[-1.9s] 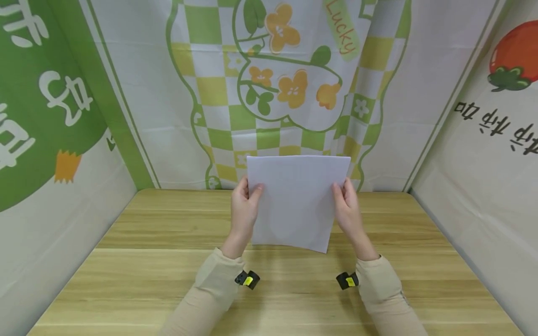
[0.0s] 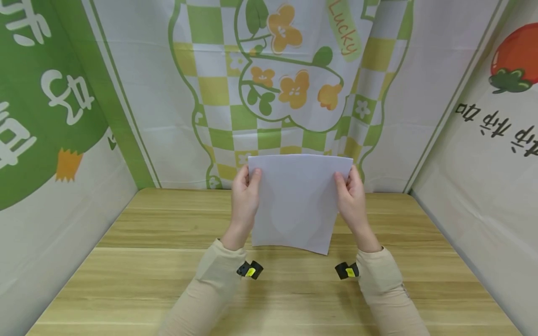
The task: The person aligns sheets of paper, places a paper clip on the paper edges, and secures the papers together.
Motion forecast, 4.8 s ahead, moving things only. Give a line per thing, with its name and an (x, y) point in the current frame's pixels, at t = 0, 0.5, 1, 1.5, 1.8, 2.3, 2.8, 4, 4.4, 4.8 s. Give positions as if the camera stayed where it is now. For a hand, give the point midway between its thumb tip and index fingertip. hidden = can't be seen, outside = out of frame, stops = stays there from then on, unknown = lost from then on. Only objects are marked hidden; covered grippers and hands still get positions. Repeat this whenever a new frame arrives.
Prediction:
stack of white paper sheets: (296, 203) (297, 205) (297, 205) (298, 205) (299, 207) stops
left hand: (254, 167) (255, 167) (256, 161) (256, 158) (256, 157) (258, 159) (258, 155) (258, 161) (260, 160) (255, 158)
right hand: (328, 169) (330, 169) (331, 165) (331, 163) (332, 162) (331, 161) (333, 157) (333, 160) (340, 155) (334, 156)

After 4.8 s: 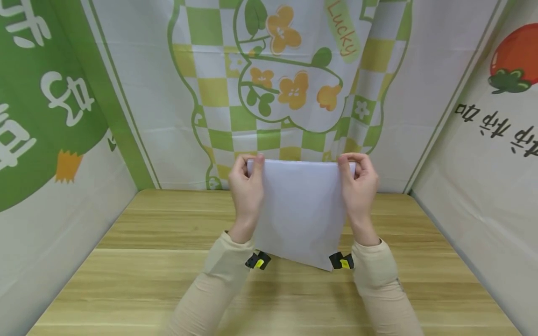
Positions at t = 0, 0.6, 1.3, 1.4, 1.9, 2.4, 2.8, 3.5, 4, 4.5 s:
right hand: (333, 157) (326, 164) (331, 162) (332, 162) (332, 162) (333, 163) (333, 162) (333, 164) (337, 164) (346, 168)

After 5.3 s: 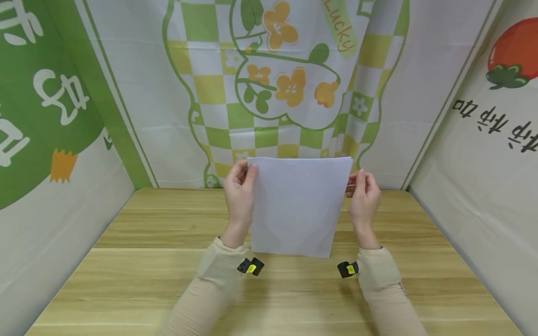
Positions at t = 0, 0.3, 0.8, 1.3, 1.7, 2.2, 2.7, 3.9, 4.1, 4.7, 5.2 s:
right hand: (346, 174) (347, 179) (346, 184) (345, 188) (346, 193) (347, 201) (348, 208) (340, 208) (340, 208) (340, 212) (345, 216)

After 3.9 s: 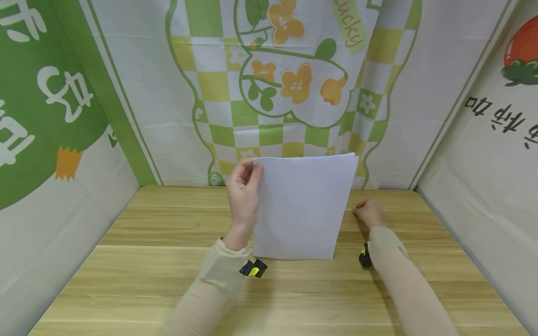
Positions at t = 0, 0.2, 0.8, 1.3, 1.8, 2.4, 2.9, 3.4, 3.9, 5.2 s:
small pink paper clip: (353, 210) hidden hidden hidden hidden hidden (359, 199) (363, 201) (363, 198) (368, 181)
right hand: (345, 207) (345, 208) (346, 211) (351, 216) (347, 202) (347, 195) (350, 195) (353, 196) (353, 192) (359, 173)

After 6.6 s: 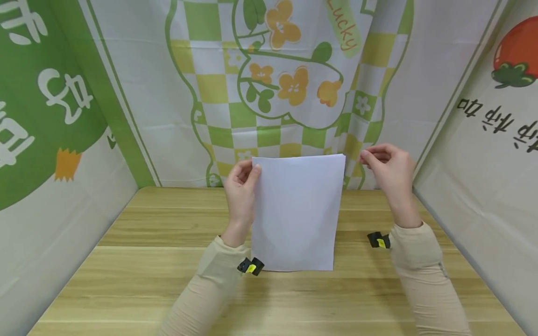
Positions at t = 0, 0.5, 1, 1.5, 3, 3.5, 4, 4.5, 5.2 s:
small pink paper clip: (361, 161) (349, 155) (332, 151) (317, 151) (288, 154) (283, 153) (279, 154) stops
right hand: (353, 152) (343, 145) (326, 141) (310, 142) (280, 146) (277, 147) (273, 147) (271, 148) (270, 151)

